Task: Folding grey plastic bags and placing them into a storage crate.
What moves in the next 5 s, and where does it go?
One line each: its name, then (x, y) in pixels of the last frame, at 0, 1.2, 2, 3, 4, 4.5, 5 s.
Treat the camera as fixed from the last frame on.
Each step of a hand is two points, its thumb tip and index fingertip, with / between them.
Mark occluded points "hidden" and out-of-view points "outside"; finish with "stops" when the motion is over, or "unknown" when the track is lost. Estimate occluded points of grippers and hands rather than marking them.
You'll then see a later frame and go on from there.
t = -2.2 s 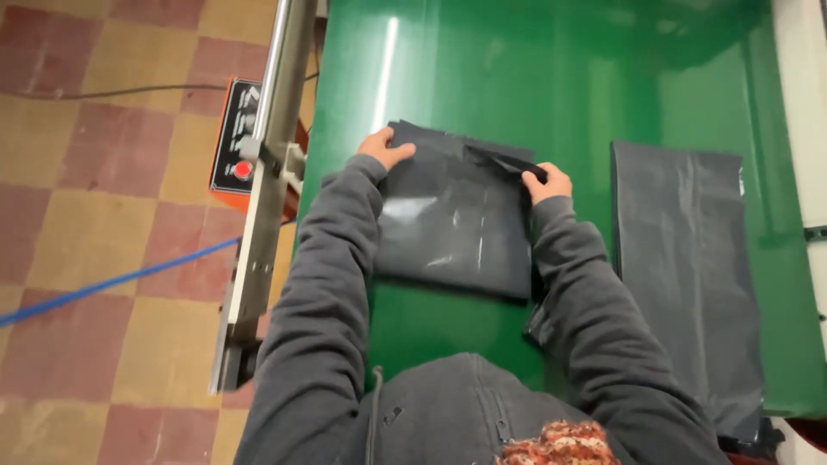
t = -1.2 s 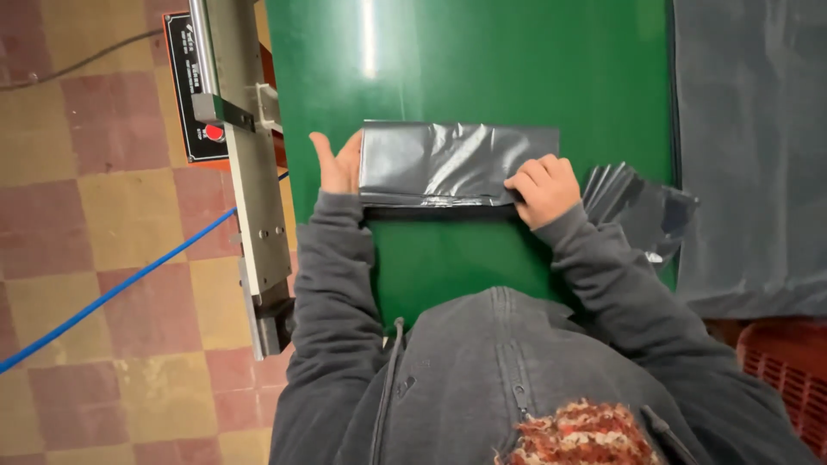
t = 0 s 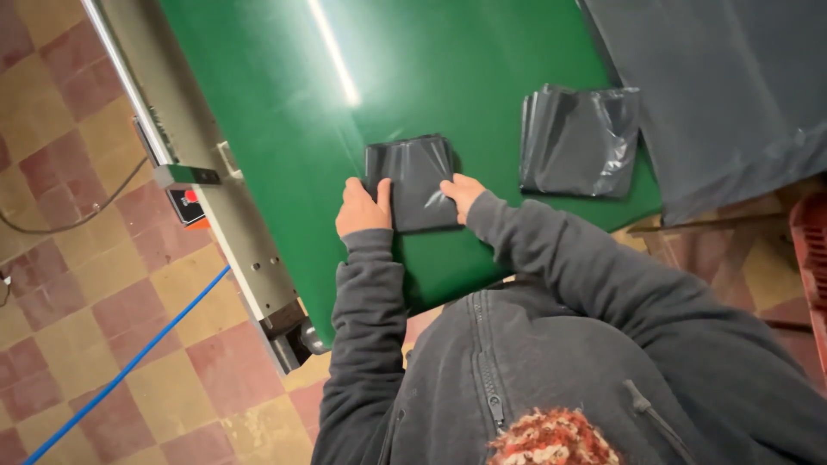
grey plastic bag: (413, 183) (530, 137) hidden hidden hidden hidden hidden
stack of folded grey plastic bags: (579, 142) (579, 142) (579, 142) (579, 142) (579, 142) (539, 113) (595, 200)
grey plastic bag: (717, 90) (684, 76) outside (683, 1) (718, 18) (618, 74) hidden
left hand: (381, 179)/(361, 188) (515, 135)/(480, 144) (658, 37)/(652, 24) outside/(583, 12) outside/(672, 15) (598, 87)/(575, 69) (564, 204)/(541, 192)
right hand: (441, 181)/(448, 192) (802, 172)/(807, 167) outside outside (747, 47)/(737, 47) (641, 92)/(638, 69) (624, 211)/(651, 165)

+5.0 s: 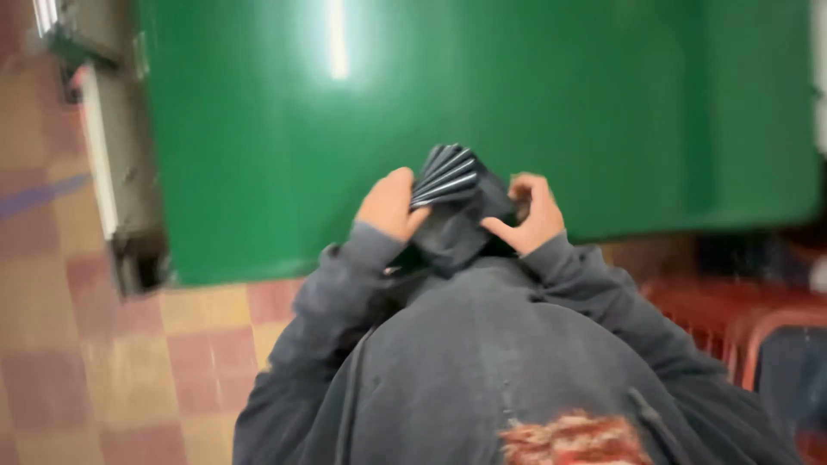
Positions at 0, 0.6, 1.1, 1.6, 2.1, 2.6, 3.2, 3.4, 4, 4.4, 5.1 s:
stack of folded grey plastic bags: (459, 207) (794, 355) (791, 307) outside hidden hidden hidden hidden hidden hidden hidden
grey plastic bag: hidden outside outside (721, 21) (603, 50) (550, 29) (537, 10) (540, 43) (558, 61) (578, 81) (591, 67)
grey plastic bag: hidden hidden (261, 103) (261, 103) (261, 103) (261, 103) (261, 103) (261, 103) (261, 103) (261, 103) (322, 119)
left hand: (427, 205)/(409, 189) (634, 217)/(685, 162) (503, 172)/(503, 165) (550, 231)/(576, 186) (537, 193)/(538, 191) outside outside/(503, 16) (408, 21)/(469, 32) (501, 142)/(495, 139) (543, 64)/(526, 77) (414, 255)/(372, 203)
right hand: (485, 222)/(516, 184) (806, 363)/outside (803, 323)/(818, 319) (816, 266)/(811, 265) (688, 206)/(686, 191) outside outside (624, 54)/(622, 37) (526, 143)/(516, 110) (588, 124)/(579, 111) (457, 211)/(435, 175)

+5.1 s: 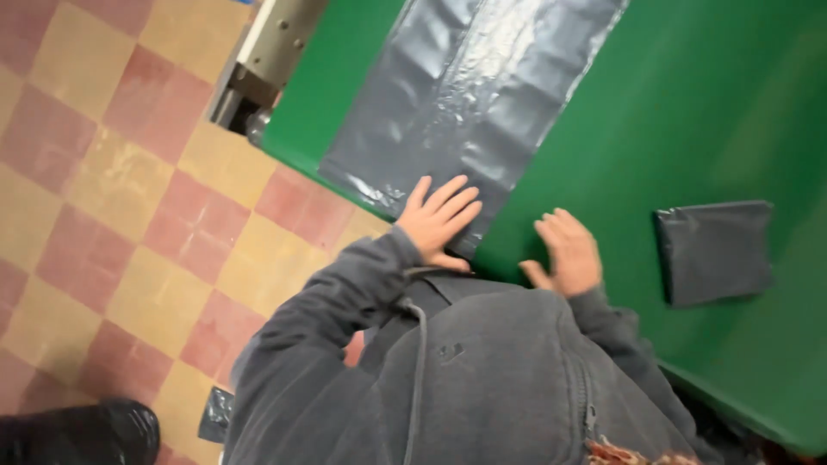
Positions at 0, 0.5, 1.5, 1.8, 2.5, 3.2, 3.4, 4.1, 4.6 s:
grey plastic bag: (715, 252) (715, 252) (715, 252) (715, 252) (715, 252) (715, 252) (715, 252) (715, 252) (689, 241)
grey plastic bag: (472, 103) (482, 83) (526, 67) (519, 64) (486, 86) (499, 104) (510, 123) (616, 193) (665, 231)
left hand: (468, 267)/(475, 202) (359, 209)/(349, 155) outside outside/(519, 4) (405, 84)/(415, 63) (431, 120)/(435, 113) (500, 39)/(496, 94) (630, 163)/(624, 144) (698, 218)/(685, 188)
right hand: (527, 261)/(541, 223) (450, 226)/(443, 205) outside (589, 9)/outside (466, 116)/(481, 65) (442, 130)/(455, 97) (475, 157)/(476, 149) (659, 218)/(710, 238) (717, 258)/(768, 270)

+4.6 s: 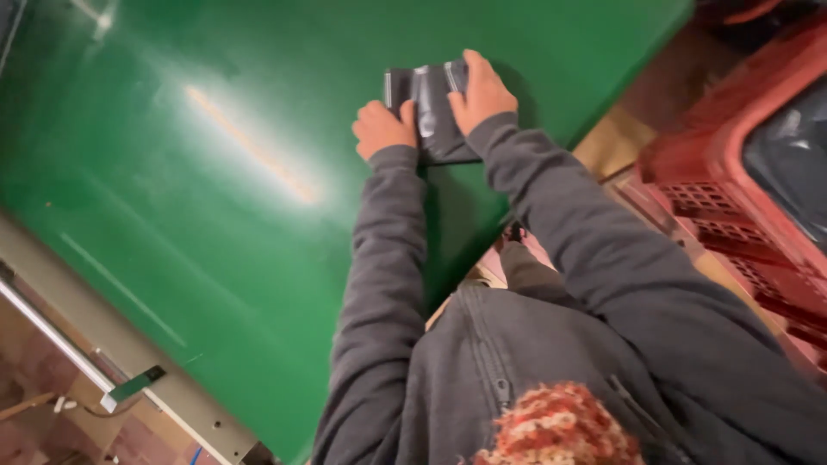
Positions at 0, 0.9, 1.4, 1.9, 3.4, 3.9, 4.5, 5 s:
grey plastic bag: (433, 114) outside outside outside hidden hidden hidden hidden
grey plastic bag: (433, 114) outside outside outside hidden hidden hidden hidden
grey plastic bag: hidden hidden outside outside (380, 97) (365, 98) (377, 130) (401, 121)
left hand: (412, 102)/(381, 112) (494, 162)/(481, 133) (462, 173)/(448, 148) (488, 246)/(465, 215) (282, 113)/(278, 113) (307, 114)/(306, 113) (317, 193)/(314, 184) (418, 202)/(413, 197)
right hand: (451, 94)/(469, 50) outside outside outside outside (363, 20)/outside (463, 93)/(444, 94) (428, 194)/(402, 184)

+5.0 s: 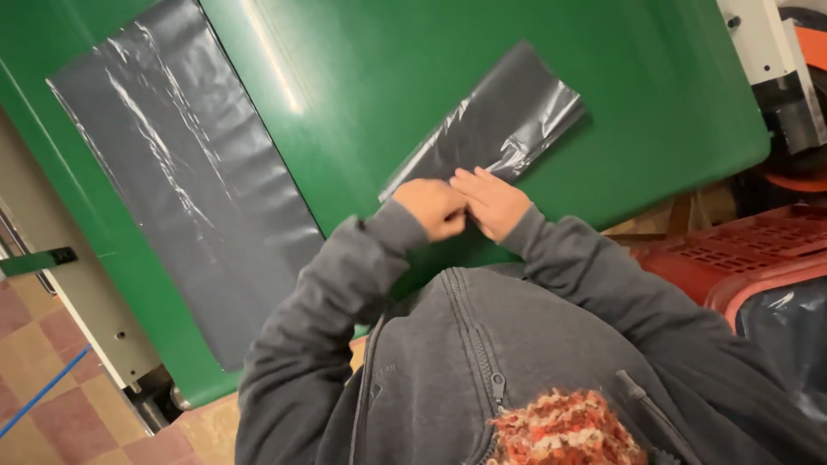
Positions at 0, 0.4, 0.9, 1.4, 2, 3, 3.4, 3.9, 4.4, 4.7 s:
grey plastic bag: (491, 129) (517, 123) (505, 121) stops
grey plastic bag: (181, 181) (181, 181) (181, 181) (200, 224) (172, 226) (75, 322) (227, 255) (230, 197) (227, 278) (236, 268)
left hand: (461, 211)/(457, 202) (476, 113)/(465, 123) (431, 151)/(401, 133) (327, 315)/(288, 303) (258, 350)/(235, 336) (174, 402)/(163, 398) (231, 436)/(219, 422) (263, 340)/(255, 331) (255, 338)/(245, 322) (279, 326)/(266, 304)
right hand: (475, 209)/(456, 188) (547, 146)/(537, 137) (554, 138)/(560, 126) (337, 316)/(295, 296) (312, 291)/(301, 286) (250, 302)/(242, 289) (295, 170)/(308, 152) (272, 73)/(274, 48) (341, 207)/(334, 176) (341, 251)/(346, 240)

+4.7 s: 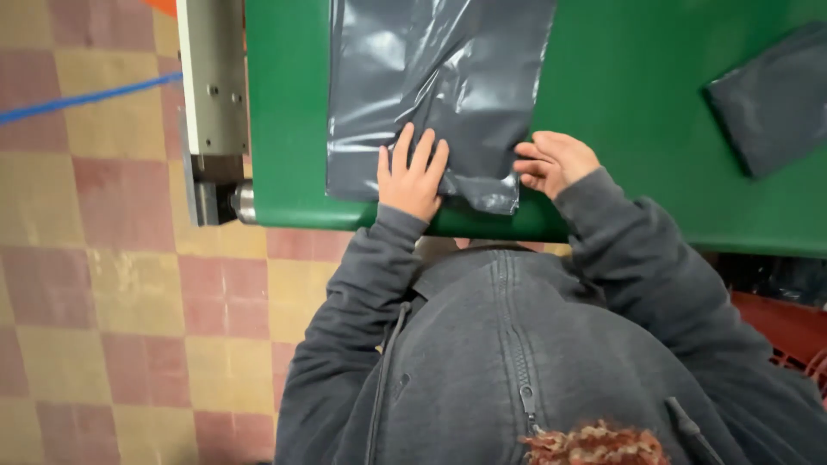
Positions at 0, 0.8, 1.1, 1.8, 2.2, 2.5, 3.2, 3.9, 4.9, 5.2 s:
grey plastic bag: (773, 101) (773, 101) (777, 87) (734, 120) (706, 171) (796, 151) (809, 140) (743, 105) (771, 125) (771, 125)
grey plastic bag: (437, 90) (457, 53) (479, 47) (448, 40) (461, 68) (529, 151) (601, 261) (553, 111) (555, 122) (555, 122)
left hand: (433, 180)/(444, 148) (424, 196)/(434, 169) (442, 230)/(457, 212) outside outside (545, 91)/(552, 65) (762, 300)/(810, 277) outside outside outside
right hand: (545, 138)/(537, 133) (527, 139)/(564, 90) (744, 104)/(795, 67) (742, 135)/(800, 126) (738, 177)/(774, 168) outside outside (777, 121)/(793, 107) (771, 166)/(803, 161) (666, 173)/(700, 163)

